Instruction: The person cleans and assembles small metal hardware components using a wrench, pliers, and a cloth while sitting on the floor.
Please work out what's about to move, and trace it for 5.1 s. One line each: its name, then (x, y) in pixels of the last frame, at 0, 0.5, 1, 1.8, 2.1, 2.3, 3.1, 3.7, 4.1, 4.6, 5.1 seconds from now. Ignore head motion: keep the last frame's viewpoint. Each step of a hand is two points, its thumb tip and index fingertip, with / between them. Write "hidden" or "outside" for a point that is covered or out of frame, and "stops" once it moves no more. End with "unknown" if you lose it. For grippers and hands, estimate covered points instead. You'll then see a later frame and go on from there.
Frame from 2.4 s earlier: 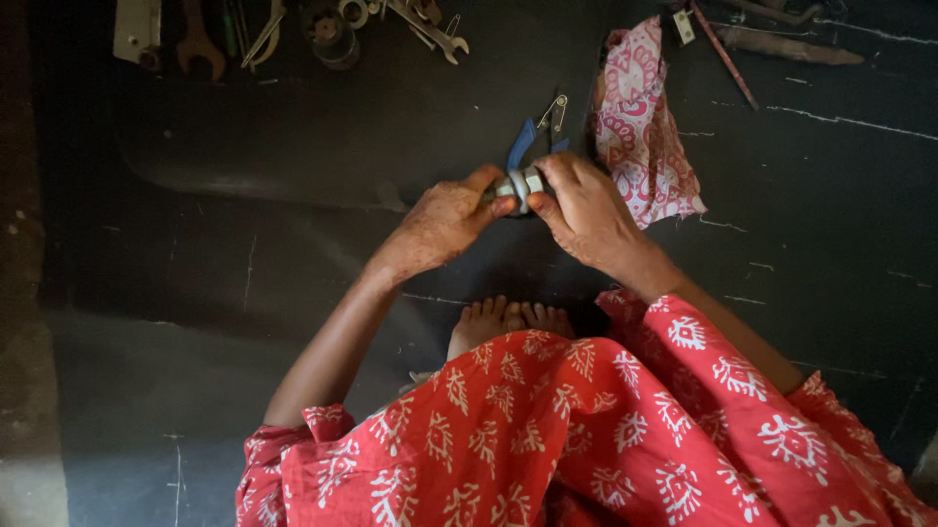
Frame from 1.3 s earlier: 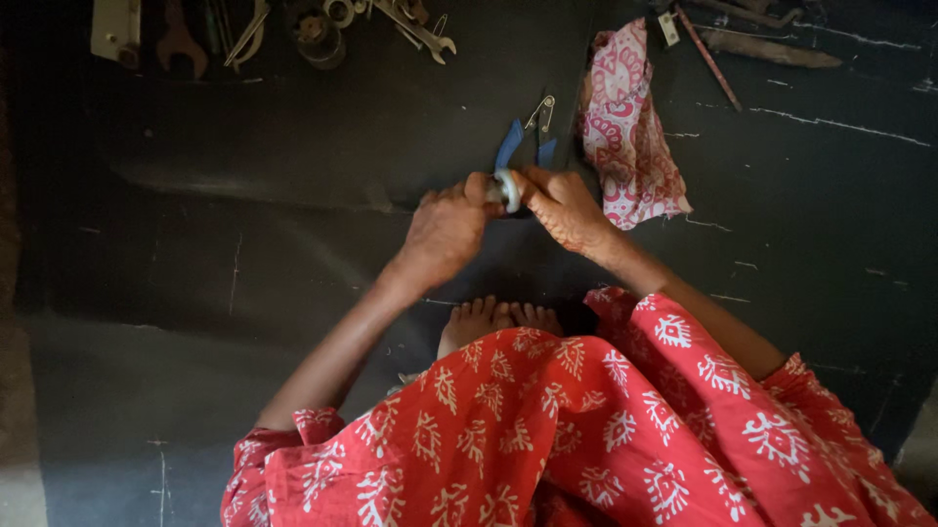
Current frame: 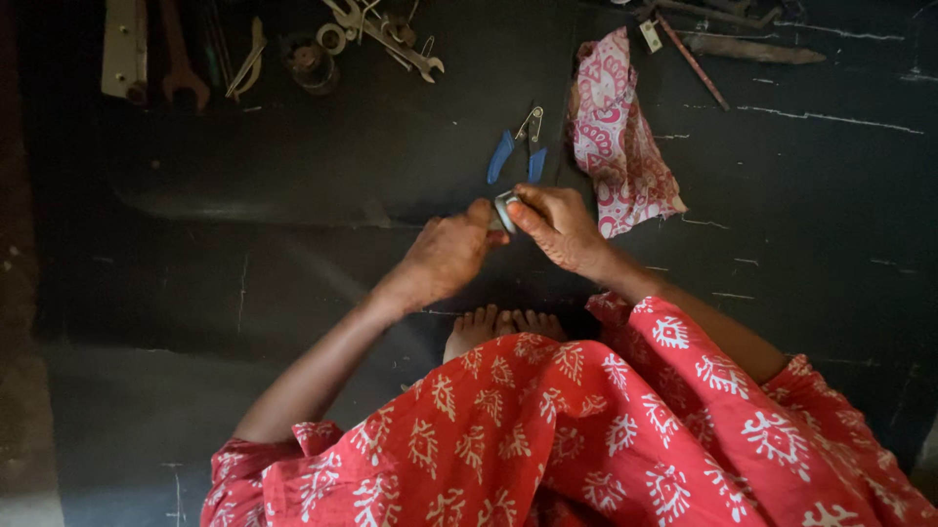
silver metal bracket with bolt and nut: (504, 212) (501, 208) (501, 217) (491, 191) (499, 192) (501, 200) (515, 224) (509, 219) (519, 244) (515, 244) (490, 251)
left hand: (500, 231)/(485, 223) (496, 222)/(480, 207) (500, 232)/(486, 205) (487, 213)/(455, 188) (493, 221)/(471, 191) (496, 220)/(471, 189) (507, 243)/(495, 210) (501, 231)/(495, 209) (497, 264)/(518, 232) (484, 273)/(501, 222) (495, 272)/(509, 223)
right hand: (509, 209)/(518, 215) (503, 192)/(514, 212) (537, 189)/(515, 174) (500, 232)/(503, 186) (495, 243)/(501, 175) (511, 254)/(506, 182) (515, 222)/(523, 225) (514, 209)/(513, 226) (541, 244)/(520, 179) (529, 273)/(523, 198) (515, 249)/(510, 196)

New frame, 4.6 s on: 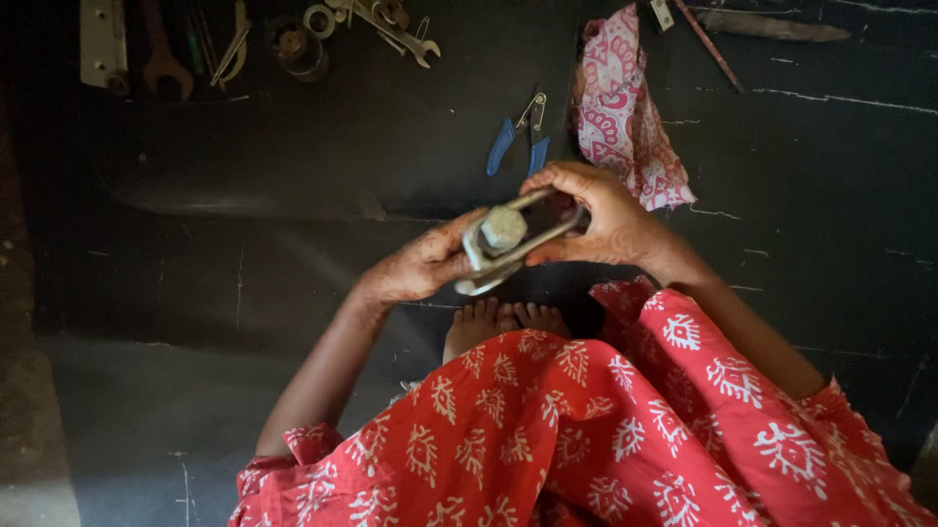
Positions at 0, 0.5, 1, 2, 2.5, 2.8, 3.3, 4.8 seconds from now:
silver metal bracket with bolt and nut: (516, 237) (491, 246) (489, 253) (500, 218) (522, 166) (628, 101) (810, 45) outside
left hand: (484, 268)/(501, 215) (496, 266)/(509, 216) (502, 287)/(521, 237) (441, 216)/(503, 219) (463, 186)/(507, 185) (472, 207)/(491, 200) (478, 215)/(487, 205) (477, 231)/(484, 224)
right hand: (531, 267)/(523, 190) (516, 244)/(510, 189) (503, 256)/(536, 210) (526, 245)/(513, 200) (564, 179)/(562, 206) (678, 119)/(643, 143) (845, 52)/(792, 86) (787, 29)/outside

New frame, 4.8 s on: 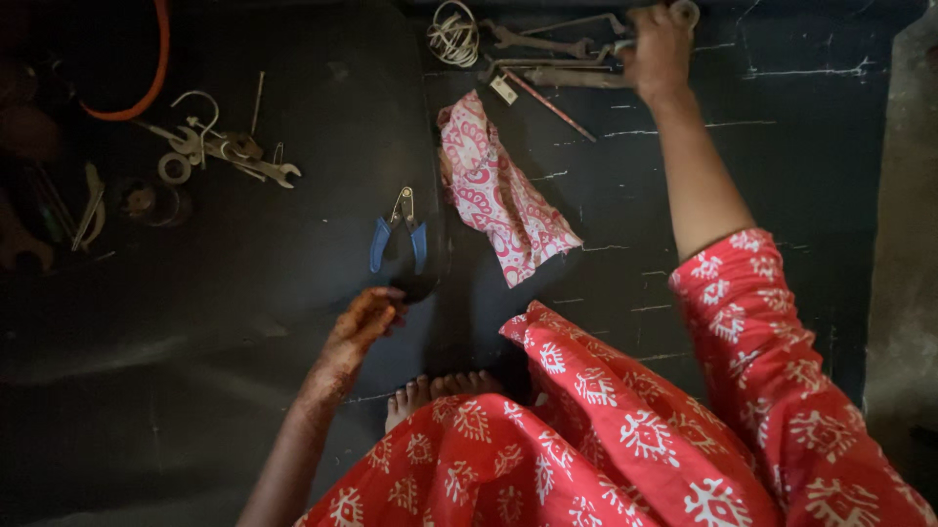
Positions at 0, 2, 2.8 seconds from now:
small rusty wrench: (536, 42) (532, 43) (544, 24)
left hand: (392, 308)/(400, 297) (391, 311)/(400, 303) (371, 314)/(379, 301)
right hand: (626, 54)/(631, 13) (574, 44)/(559, 10) (576, 35)/(579, 15)

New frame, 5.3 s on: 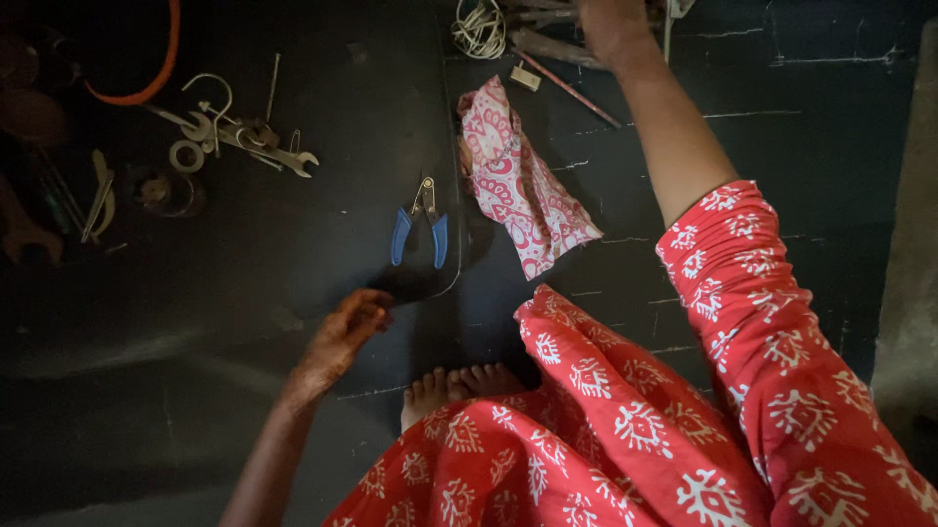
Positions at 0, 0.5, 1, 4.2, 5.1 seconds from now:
flat pointed brown tool: (558, 50) (558, 50) (558, 50) hidden outside
thin bent metal rod: hidden hidden (561, 21) (535, 47) (535, 47)

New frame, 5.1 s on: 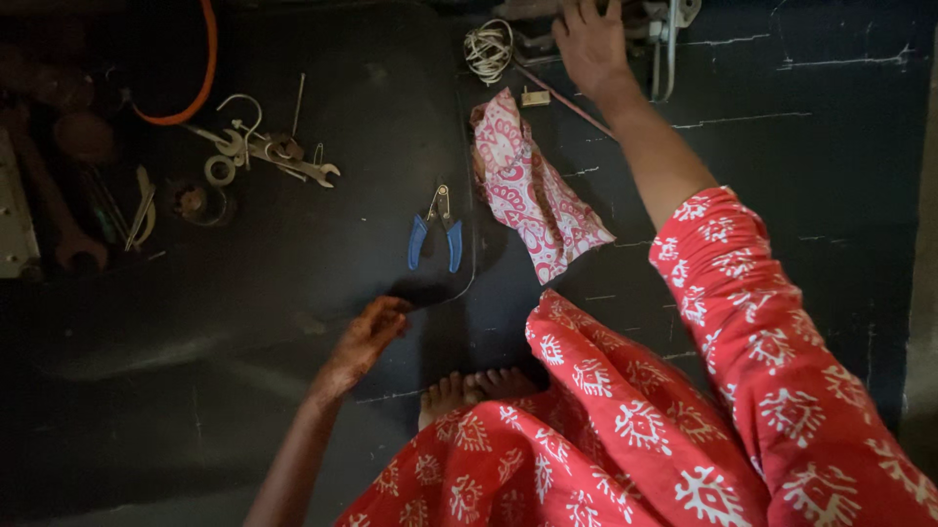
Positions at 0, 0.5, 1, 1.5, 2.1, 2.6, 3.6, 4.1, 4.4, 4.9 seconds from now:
thin red rod: (564, 101) (564, 101) (564, 101) (564, 101) (564, 101) (556, 99) (548, 39) (544, 13) (518, 38) (518, 38)
left hand: (402, 320)/(407, 307) (400, 314)/(408, 300) (404, 313)/(408, 300) (402, 311)/(406, 300) (407, 306)/(411, 294) (406, 304)/(414, 292) (418, 304)/(421, 294) (416, 301)/(421, 292) (417, 299)/(420, 287) (396, 261)/(393, 241)
right hand: (571, 39)/(562, 21) (583, 18)/(576, 8) (585, 29)/(570, 10) (572, 42)/(555, 16) (585, 69)/(565, 17) (562, 83)/(574, 64) unknown

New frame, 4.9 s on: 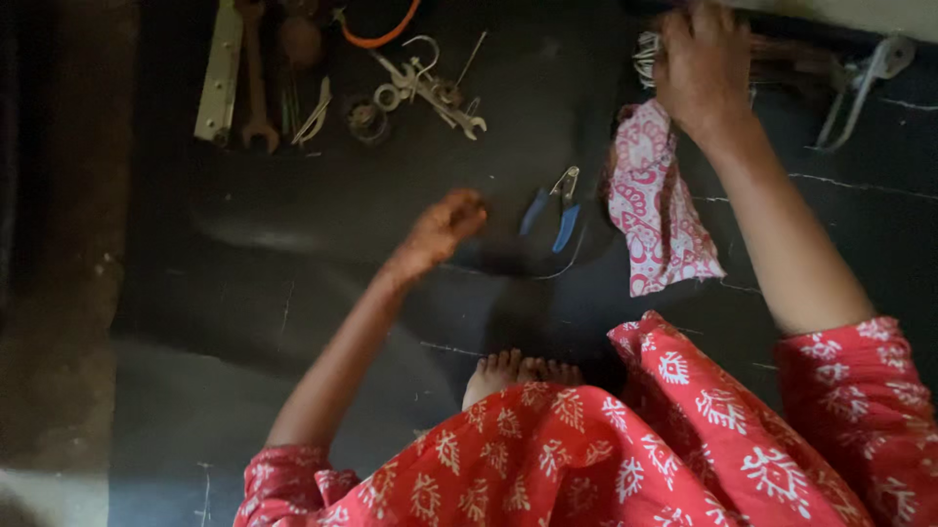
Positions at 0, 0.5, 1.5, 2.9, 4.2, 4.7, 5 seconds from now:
pink patterned cloth: (657, 205) (591, 179) (572, 127) (583, 141) (687, 155) (728, 133) (467, 281)
small metal hardware pieces: (446, 92) (446, 92) (389, 89) (408, 103) (420, 164) (390, 201) (409, 214)
left hand: (480, 217)/(478, 200) (400, 138)/(410, 114) (388, 96)/(376, 87) (391, 98)/(388, 91) (367, 145)/(426, 130) (361, 153)/(396, 143) (343, 164)/(414, 117)
right hand: (669, 53)/(675, 19) (585, 211)/(598, 140) (596, 118)/(614, 70) (608, 109)/(607, 80) (563, 169)/(560, 137) (835, 104)/(811, 60) (502, 275)/(467, 269)

